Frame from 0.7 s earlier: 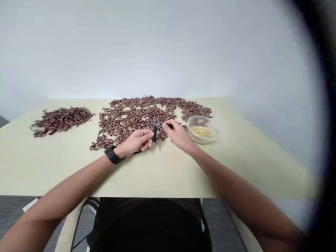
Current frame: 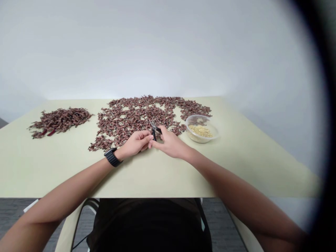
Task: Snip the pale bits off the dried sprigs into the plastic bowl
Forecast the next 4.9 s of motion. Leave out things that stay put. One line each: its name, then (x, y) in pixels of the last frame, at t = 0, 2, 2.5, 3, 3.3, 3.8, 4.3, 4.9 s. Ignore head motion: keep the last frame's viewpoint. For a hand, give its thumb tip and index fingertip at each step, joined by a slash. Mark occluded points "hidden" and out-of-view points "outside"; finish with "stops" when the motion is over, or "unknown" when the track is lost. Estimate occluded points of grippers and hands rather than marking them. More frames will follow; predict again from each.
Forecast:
black-handled metal snips: (155, 131) (165, 129) (167, 127) (160, 124) (157, 131) stops
right hand: (152, 142)/(156, 131) (166, 123)/(163, 130) (167, 122)/(163, 128) (162, 125)/(162, 131) (157, 135)/(158, 129) (156, 137)/(156, 129) stops

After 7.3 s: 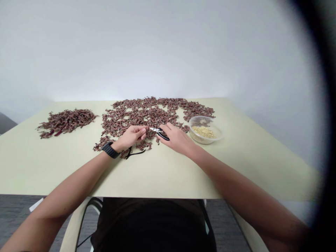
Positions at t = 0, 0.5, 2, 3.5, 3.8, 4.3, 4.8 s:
right hand: (161, 137)/(159, 129) (159, 130)/(156, 140) (161, 137)/(159, 128) (159, 137)/(159, 132) (160, 130)/(157, 139) (161, 136)/(160, 128) (161, 137)/(160, 129)

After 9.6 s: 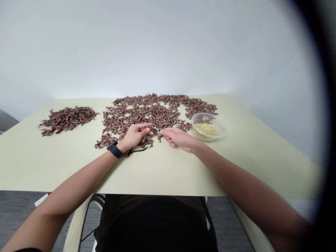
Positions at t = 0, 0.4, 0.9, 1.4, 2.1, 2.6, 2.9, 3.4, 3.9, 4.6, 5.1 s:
right hand: (161, 131)/(160, 137) (162, 132)/(164, 133) (161, 133)/(161, 137) (161, 133)/(162, 136) (161, 132)/(161, 136) (161, 133)/(164, 136) (161, 133)/(163, 136) (161, 132)/(161, 137) (161, 132)/(161, 136) (162, 128)/(160, 137) (162, 134)/(162, 128)

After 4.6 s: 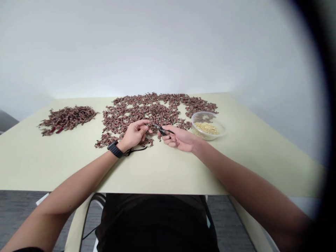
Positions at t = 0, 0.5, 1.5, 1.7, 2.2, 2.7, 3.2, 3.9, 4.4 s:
right hand: (162, 127)/(161, 136) (163, 133)/(162, 127) (161, 132)/(161, 131) (159, 133)/(159, 133) (156, 131)/(155, 133) (157, 128)/(157, 135) (160, 130)/(163, 130) (160, 134)/(160, 128) (158, 131)/(160, 134)

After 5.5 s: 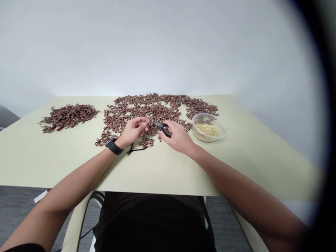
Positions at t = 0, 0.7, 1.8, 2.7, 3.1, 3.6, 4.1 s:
left hand: (148, 123)/(150, 122) (150, 125)/(152, 123) (152, 125)/(150, 123) (148, 133)/(148, 124) stops
right hand: (161, 132)/(162, 125) (161, 133)/(161, 127) (161, 130)/(163, 128) (159, 131)/(158, 131) stops

